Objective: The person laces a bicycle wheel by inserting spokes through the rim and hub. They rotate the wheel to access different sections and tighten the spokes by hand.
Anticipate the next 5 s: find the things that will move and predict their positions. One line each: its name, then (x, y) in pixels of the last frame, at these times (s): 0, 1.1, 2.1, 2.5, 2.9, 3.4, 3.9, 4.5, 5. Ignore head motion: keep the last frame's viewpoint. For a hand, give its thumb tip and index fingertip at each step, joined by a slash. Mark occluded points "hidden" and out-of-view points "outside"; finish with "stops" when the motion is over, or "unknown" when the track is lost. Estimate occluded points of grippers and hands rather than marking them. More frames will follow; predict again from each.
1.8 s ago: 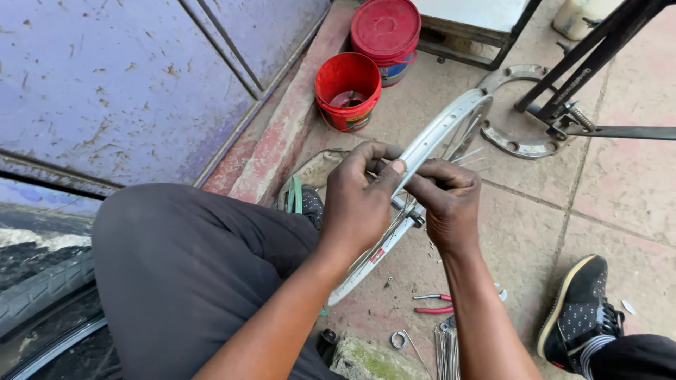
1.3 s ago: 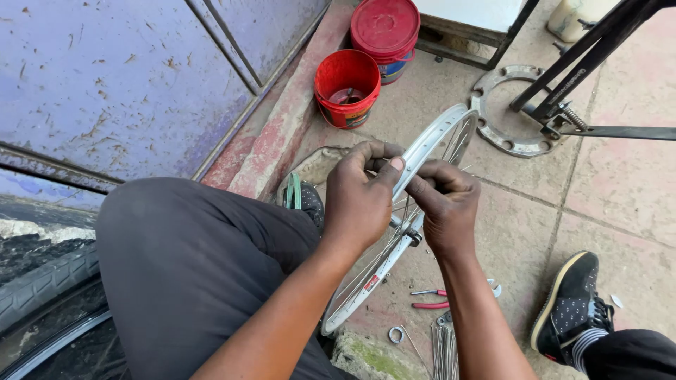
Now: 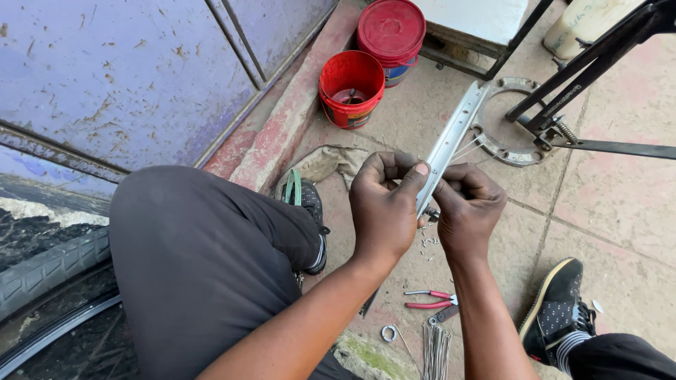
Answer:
silver spoked bicycle wheel: (428, 193) (425, 199) (426, 202) (427, 201) (435, 207) (439, 244) (437, 248) (434, 248) (431, 250)
left hand: (421, 166)/(412, 165) (420, 171)/(412, 171) (421, 175)/(412, 176) (422, 177)/(414, 179) (427, 190)/(421, 190) (471, 237)/(478, 222) (467, 230)/(482, 217) (467, 230)/(479, 229) (464, 233)/(479, 227)
right hand: (426, 171)/(435, 175) (422, 180)/(435, 180) (425, 178)/(438, 182) (426, 184)/(439, 185) (476, 173)/(470, 196) (495, 239)/(483, 250) (487, 259)/(480, 278) (476, 266)/(474, 290) (533, 243)/(512, 228)

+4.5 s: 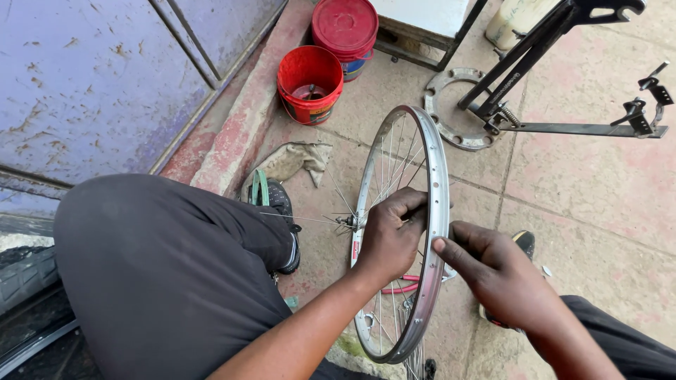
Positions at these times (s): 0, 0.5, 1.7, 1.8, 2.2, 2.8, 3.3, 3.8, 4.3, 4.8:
right hand: (441, 245)/(441, 267) (488, 218)/(470, 206) (466, 209)/(458, 197) (462, 209)/(456, 199) (452, 218)/(450, 214) (451, 223)/(450, 221) (449, 220)/(446, 220) (455, 227)/(451, 212) (437, 232)/(451, 220) (449, 231)/(457, 227)

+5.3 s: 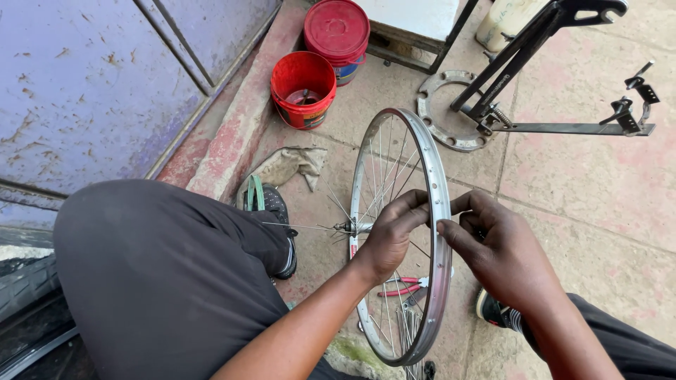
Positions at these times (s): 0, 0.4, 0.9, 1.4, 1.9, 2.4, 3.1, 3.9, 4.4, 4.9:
left hand: (428, 207)/(441, 208) (420, 207)/(442, 207) (428, 206)/(440, 205) (419, 207)/(438, 198) (421, 201)/(443, 210) (419, 200)/(437, 216) (422, 202)/(434, 201) (417, 205)/(436, 216) (422, 198)/(439, 205) (423, 190)/(425, 182)
right hand: (445, 229)/(447, 228) (442, 235)/(446, 234) (443, 231)/(448, 235) (440, 234)/(445, 239) (435, 235)/(446, 244) (434, 233)/(444, 242) (436, 230)/(444, 236) (433, 230)/(443, 240) (429, 225)/(441, 238) (410, 230)/(430, 239)

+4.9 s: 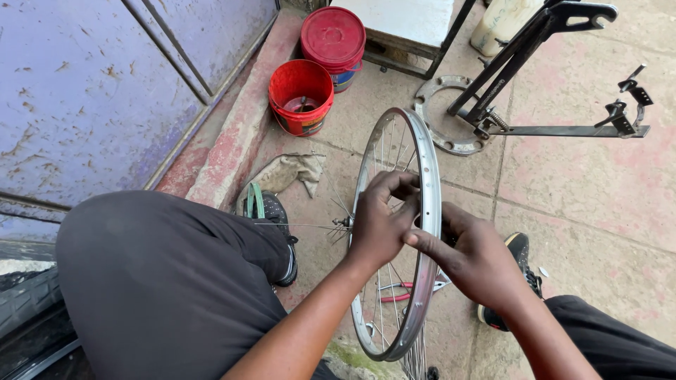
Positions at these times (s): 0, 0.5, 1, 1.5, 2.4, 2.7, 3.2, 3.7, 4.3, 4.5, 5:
silver spoked bicycle wheel: (395, 234) (432, 237) (442, 230) (419, 213) (441, 236) (431, 217) (432, 227) (446, 200) (431, 222) (429, 221) (450, 216)
left hand: (419, 195)/(421, 187) (361, 185)/(354, 183) (415, 208)/(401, 200) (418, 250)/(411, 225) (419, 276)/(419, 254) (414, 263)/(412, 245) (417, 228)/(422, 219) (430, 239)/(427, 219) (416, 227)/(434, 219) (422, 230)/(428, 225) (433, 227)/(430, 231)
right hand: (407, 236)/(427, 244) (432, 226)/(440, 229) (452, 262)/(445, 231) (459, 225)/(461, 201) (452, 178)/(452, 158) (454, 162)/(467, 153) (437, 255)/(446, 219) (431, 240)/(432, 238) (460, 206)/(453, 213) (452, 213)/(443, 222) (442, 208)/(438, 213)

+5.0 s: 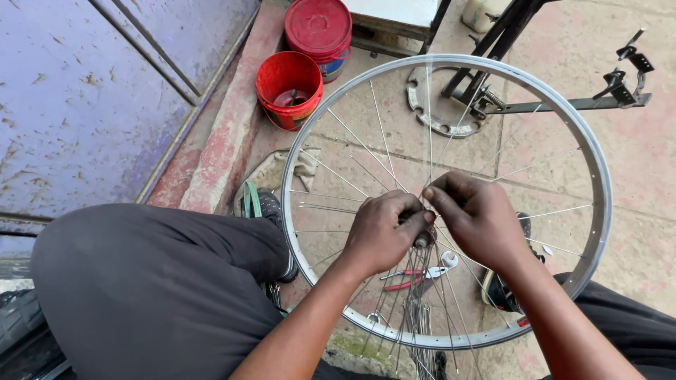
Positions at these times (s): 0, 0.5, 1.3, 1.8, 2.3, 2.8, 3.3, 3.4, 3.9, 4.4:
silver spoked bicycle wheel: (441, 206) (422, 202) (431, 196) (404, 193) (419, 222) (409, 218) (428, 232) (426, 232) (422, 234) (420, 239)
left hand: (425, 219)/(422, 223) (413, 200)/(408, 215) (416, 198)/(410, 213) (400, 190)/(398, 199) (434, 239)/(436, 235) (431, 238)/(428, 240) (433, 243)/(433, 245) (435, 243)/(435, 245) (432, 237)/(431, 238) (432, 241)/(430, 246)
right hand: (433, 198)/(429, 204) (426, 237)/(418, 237) (454, 250)/(456, 260) (502, 190)/(527, 193) (475, 167)/(478, 158) (465, 174)/(466, 152) (454, 189)/(454, 186) (455, 187)/(455, 189) (468, 172)/(474, 196) (455, 178)/(460, 198)

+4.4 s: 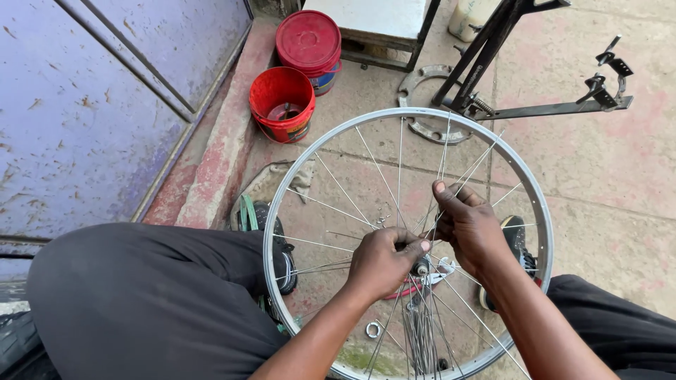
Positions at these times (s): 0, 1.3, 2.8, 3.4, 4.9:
silver spoked bicycle wheel: (409, 246) (433, 210) (383, 210) (372, 192) (362, 201)
left hand: (420, 248)/(419, 252) (322, 132)/(321, 117) (330, 186)/(314, 190) (335, 226)/(337, 219) (359, 218)/(350, 215)
right hand: (440, 184)/(447, 204) (405, 192)/(422, 211) (388, 245)/(394, 250) (391, 237)/(398, 235) (393, 220)/(395, 223)

